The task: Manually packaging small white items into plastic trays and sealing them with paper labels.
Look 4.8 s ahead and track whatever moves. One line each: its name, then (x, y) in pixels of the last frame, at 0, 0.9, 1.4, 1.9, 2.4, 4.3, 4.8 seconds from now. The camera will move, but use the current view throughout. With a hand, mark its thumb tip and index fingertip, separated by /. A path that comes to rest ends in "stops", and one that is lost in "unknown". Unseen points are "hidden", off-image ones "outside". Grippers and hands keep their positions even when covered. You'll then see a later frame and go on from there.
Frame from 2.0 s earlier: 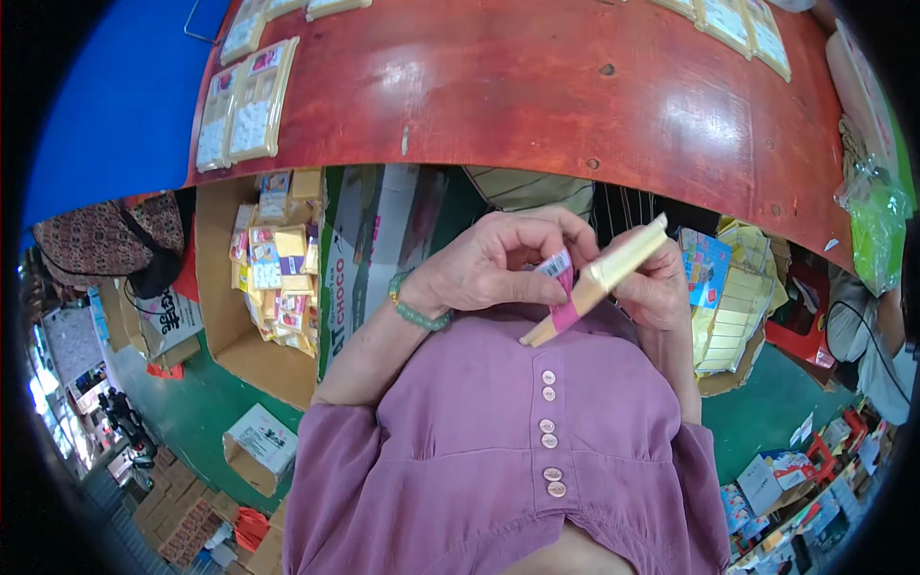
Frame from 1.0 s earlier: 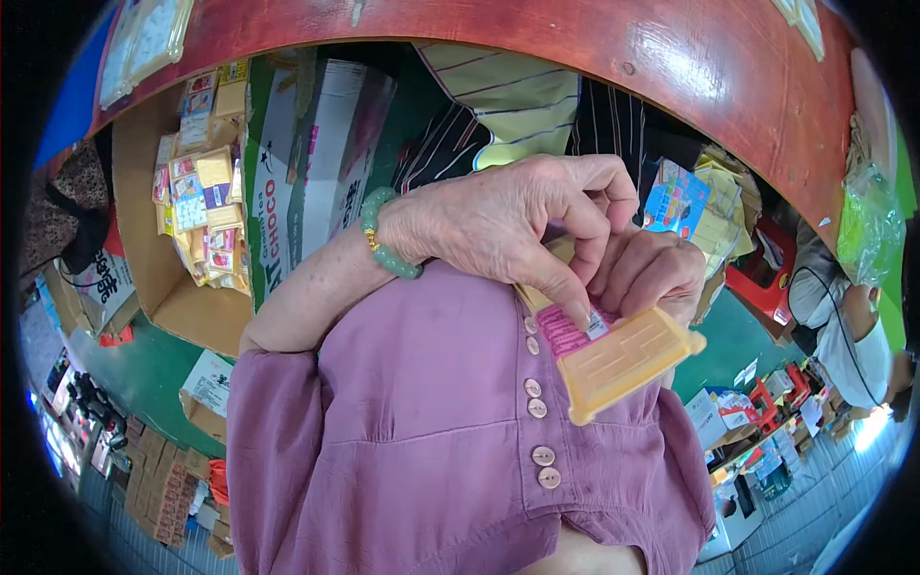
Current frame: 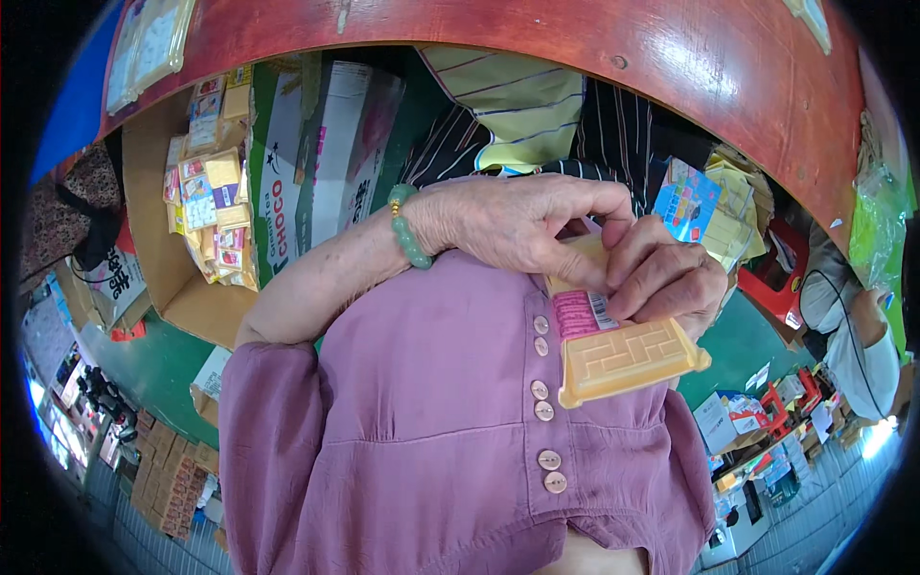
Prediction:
beige candy tray with pink label: (615, 325) (589, 131) (199, 221) stops
beige candy tray with strawberry picture: (161, 36) (161, 36) (161, 36) (172, 4) outside (695, 24) (695, 24)
beige candy tray with fruit picture: (124, 63) (124, 63) (124, 63) (139, 36) outside outside outside
left hand: (596, 308)/(619, 252) (494, 196)/(479, 164) (131, 203)/(114, 200) (149, 42)/(146, 23) (325, 1)/outside (495, 140)/(460, 106) (448, 39)/(450, 29)
right hand: (633, 354)/(638, 324) (549, 201)/(581, 124) (487, 168)/(474, 110) (183, 85)/(172, 33) (409, 83)/(388, 5) unknown

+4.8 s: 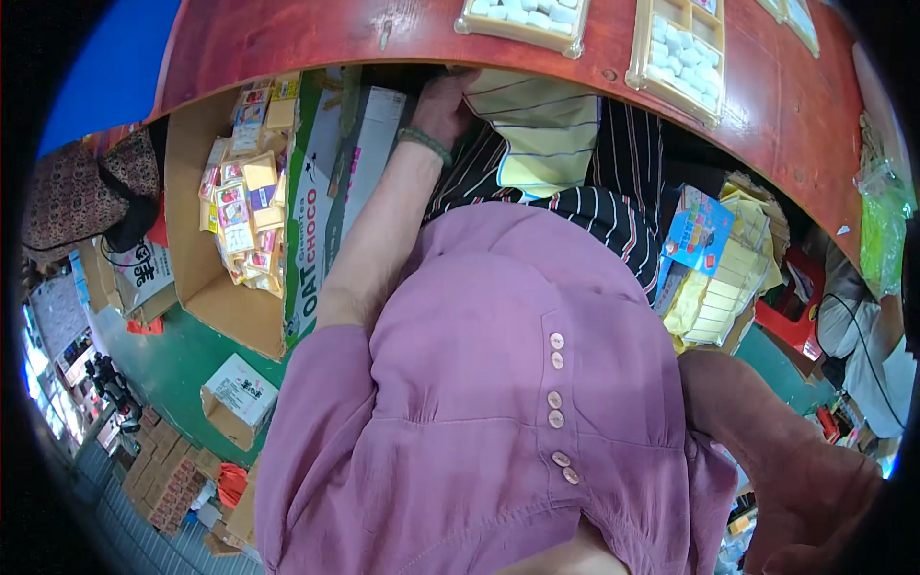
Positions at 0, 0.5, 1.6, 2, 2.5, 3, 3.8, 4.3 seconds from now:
long yellow printed label: hidden (481, 112) (505, 131) (489, 124) (520, 121) (518, 121) (531, 123) (528, 125)
left hand: (485, 67)/(487, 59) (500, 133)/(498, 120) (498, 151)/(505, 157) (493, 144)/(497, 137) (501, 156)/(508, 148) (504, 157)/(512, 152) (513, 170)/(515, 166) (510, 167)/(513, 162)

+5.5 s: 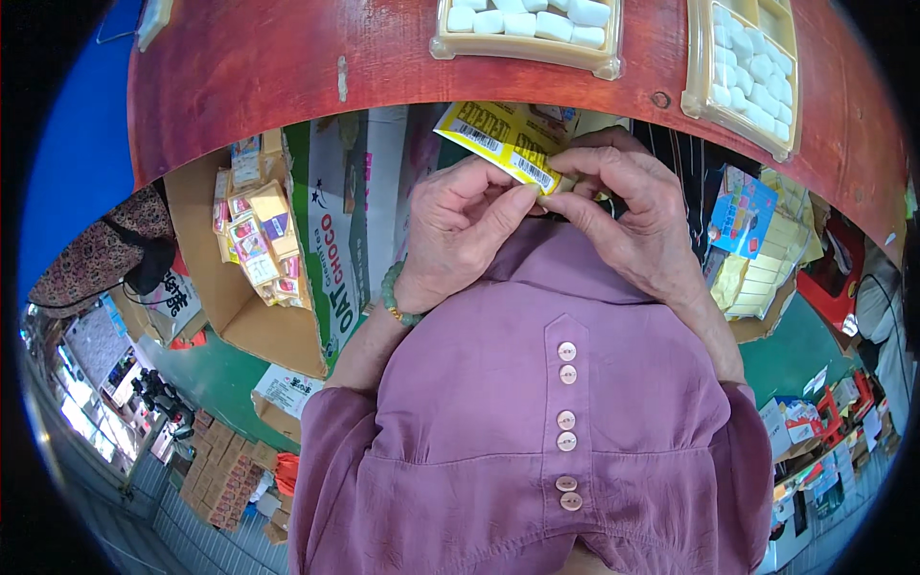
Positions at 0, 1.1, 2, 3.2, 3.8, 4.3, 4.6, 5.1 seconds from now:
beige candy tray with fruit picture: (528, 20) (528, 20) (528, 20) (528, 20) (528, 20) outside outside outside
yellow label backing sheet: (528, 141) (532, 155) (593, 171) stops
long yellow printed label: (542, 155) (579, 131) (798, 285) (666, 275) (806, 150) (783, 26) outside (742, 0)
left hand: (529, 189)/(534, 186) (516, 193)/(520, 193) (602, 246)/(608, 234) (605, 307)/(600, 299) (733, 143)/(721, 92) outside outside outside
right hand: (557, 205)/(555, 168) (613, 139)/(601, 132) (805, 303)/(800, 294) (735, 252)/(729, 241) (852, 221)/(853, 202) (860, 100)/(849, 86) (805, 19)/(789, 12) (818, 47)/(808, 40)

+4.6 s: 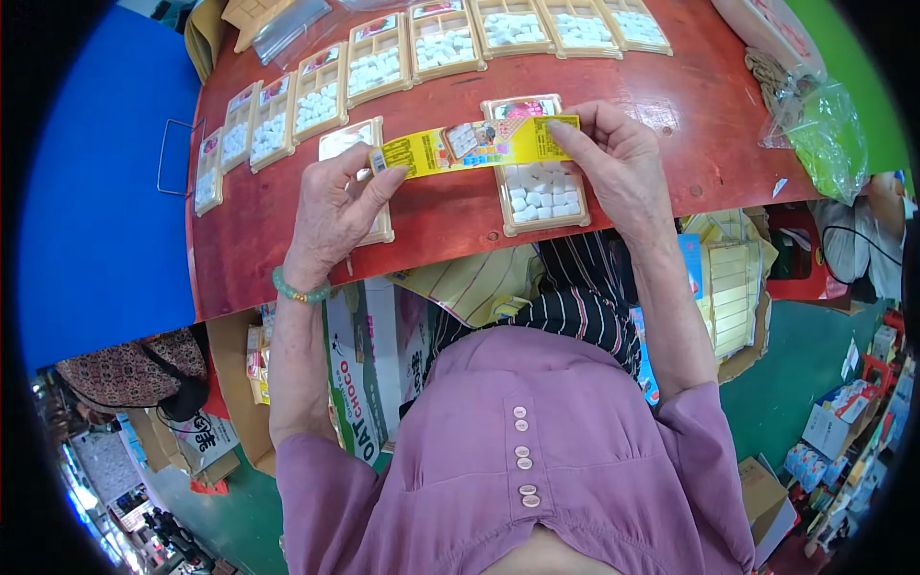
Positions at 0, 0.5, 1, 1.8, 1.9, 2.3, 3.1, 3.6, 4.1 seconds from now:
beige candy tray with strawberry picture: (535, 165) (535, 165) (535, 165) (535, 165) (535, 165) (543, 164) (542, 167) (540, 168) (523, 248)
long yellow printed label: (474, 145) (533, 138) (535, 140) (541, 144) (541, 143) (549, 146) (552, 146) (549, 148) (531, 228)
left hand: (398, 172)/(382, 180) (480, 143)/(455, 168) (483, 146)/(461, 169) (490, 153)/(462, 168) (490, 152)/(462, 168) (492, 154)/(470, 167) (525, 161)/(478, 165) (524, 161)/(478, 164) (495, 236)/(452, 258)
right hand: (555, 126)/(551, 126) (600, 119)/(601, 116) (596, 121)/(598, 120) (596, 130)/(600, 131) (596, 131)/(602, 130) (600, 133)/(612, 131) (606, 149)/(626, 110) (530, 248)/(547, 148) (555, 270)/(531, 229)

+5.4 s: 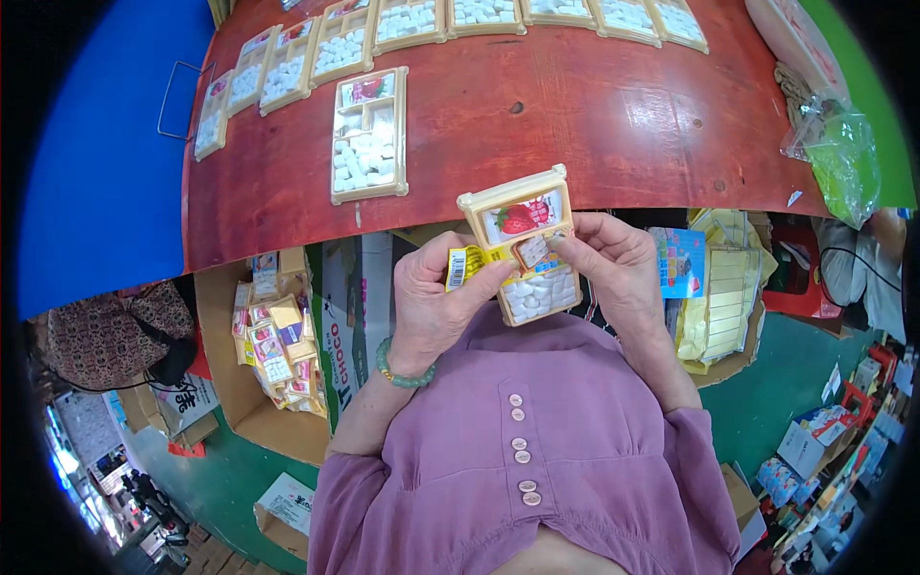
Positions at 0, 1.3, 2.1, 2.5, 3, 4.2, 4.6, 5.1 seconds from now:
beige candy tray with strawberry picture: (526, 247) (563, 380) (566, 394) (574, 391) (606, 343) (272, 346) stops
yellow label backing sheet: (499, 258) (499, 258) (499, 258) (499, 258) (499, 258) (499, 258) (481, 250) (465, 253)
long yellow printed label: (526, 253) (560, 384) (572, 393) (577, 385) (588, 342) hidden (273, 348) (273, 348)
left hand: (503, 266)/(493, 261) (474, 362)/(492, 339) (508, 366)/(511, 353) (527, 359)/(519, 348) (532, 342)/(533, 318) (317, 299)/(311, 297) (422, 217)/(420, 207) (445, 250)/(446, 238)
right hand: (559, 243)/(550, 220) (570, 381)/(544, 376) (562, 382)/(562, 377) (566, 386)/(566, 377) (580, 355)/(579, 329) (541, 293)/(539, 272) (507, 289)/(502, 246) (481, 254)/(479, 239)

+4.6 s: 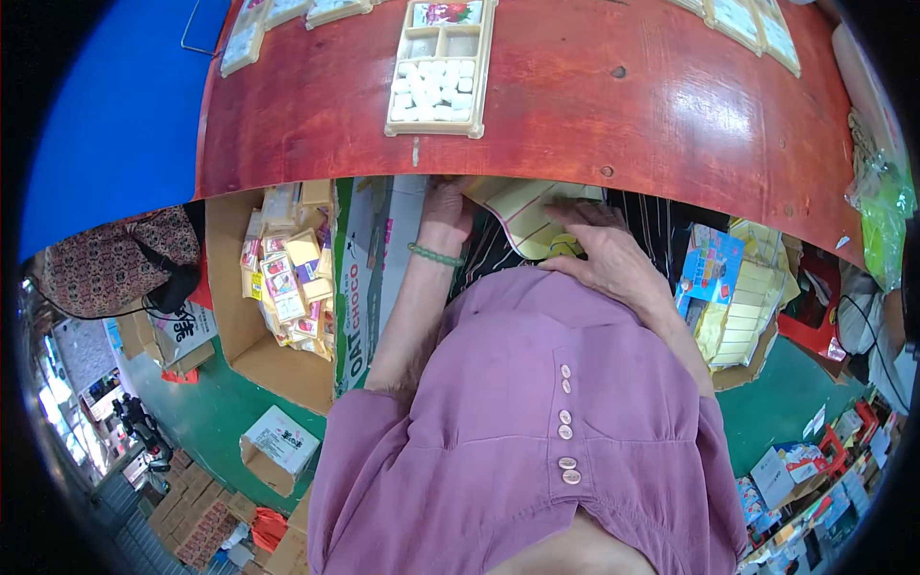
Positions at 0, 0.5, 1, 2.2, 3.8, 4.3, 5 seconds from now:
left hand: (470, 165)/(467, 154) (493, 206)/(496, 192) (491, 223)/(493, 208) (506, 239)/(511, 235) (522, 253)/(529, 252) stops
right hand: (554, 259)/(557, 213) (537, 219)/(536, 201) (515, 227)/(516, 195) (532, 237)/(525, 225) (548, 255)/(540, 245) stops

